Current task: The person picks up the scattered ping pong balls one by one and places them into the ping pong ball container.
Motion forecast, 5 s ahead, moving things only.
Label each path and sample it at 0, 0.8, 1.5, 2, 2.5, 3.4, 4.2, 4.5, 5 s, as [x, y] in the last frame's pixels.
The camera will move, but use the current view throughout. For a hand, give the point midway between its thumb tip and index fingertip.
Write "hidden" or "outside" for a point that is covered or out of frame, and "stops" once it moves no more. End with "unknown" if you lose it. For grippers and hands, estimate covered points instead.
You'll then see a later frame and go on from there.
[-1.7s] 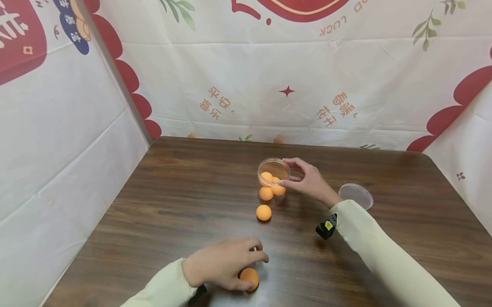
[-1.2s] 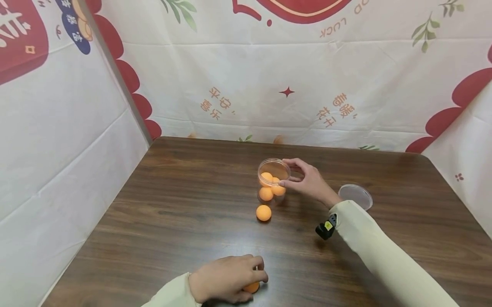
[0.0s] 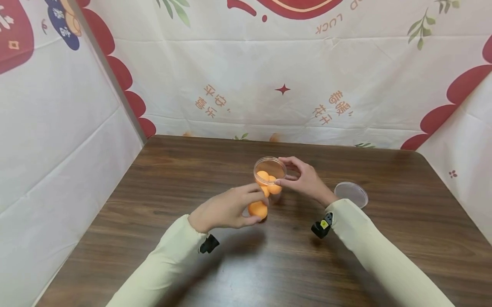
orange ping pong ball: [258, 210] [256, 170] [261, 167] [262, 168] [263, 187] stops
left hand: [271, 213] [269, 172] [274, 168] [275, 169] [275, 170] [271, 171] [259, 184] [264, 197] [271, 214]

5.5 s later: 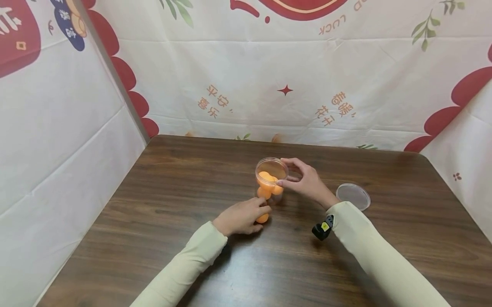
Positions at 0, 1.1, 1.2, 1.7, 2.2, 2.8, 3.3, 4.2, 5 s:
orange ping pong ball: [261, 216] [255, 200] [255, 198] [254, 183] [266, 171] [272, 166] [273, 167] [276, 173] [276, 173]
left hand: [273, 221] [267, 204] [267, 201] [267, 187] [280, 173] [285, 167] [286, 169] [285, 171] [280, 170]

